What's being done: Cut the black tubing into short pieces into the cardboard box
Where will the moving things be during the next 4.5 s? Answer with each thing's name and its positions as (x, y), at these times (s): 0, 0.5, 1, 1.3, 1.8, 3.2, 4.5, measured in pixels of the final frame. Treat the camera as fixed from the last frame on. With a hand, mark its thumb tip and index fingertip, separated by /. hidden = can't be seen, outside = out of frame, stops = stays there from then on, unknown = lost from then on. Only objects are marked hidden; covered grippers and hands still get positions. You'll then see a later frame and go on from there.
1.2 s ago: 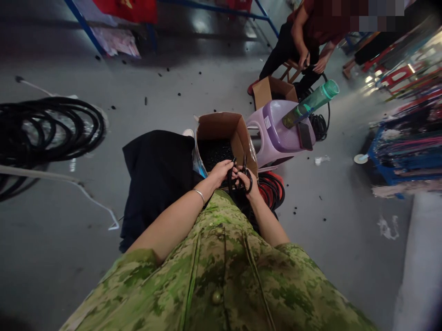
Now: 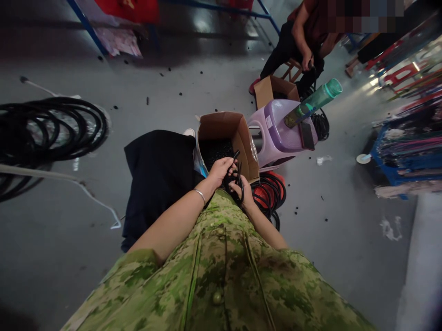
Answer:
black tubing: (228, 174) (235, 167) (234, 171) (234, 172) (234, 175) (229, 176) (229, 178)
left hand: (235, 158)/(236, 162) (235, 163)/(237, 164) (237, 165)/(235, 171) (238, 166)/(234, 172) (234, 167)/(234, 172) (232, 165)/(231, 168) (232, 162)/(234, 164)
right hand: (231, 183)/(233, 175) (239, 182)/(239, 176) (237, 180)/(236, 175) (237, 179)/(236, 175) (237, 183)/(235, 182) unknown

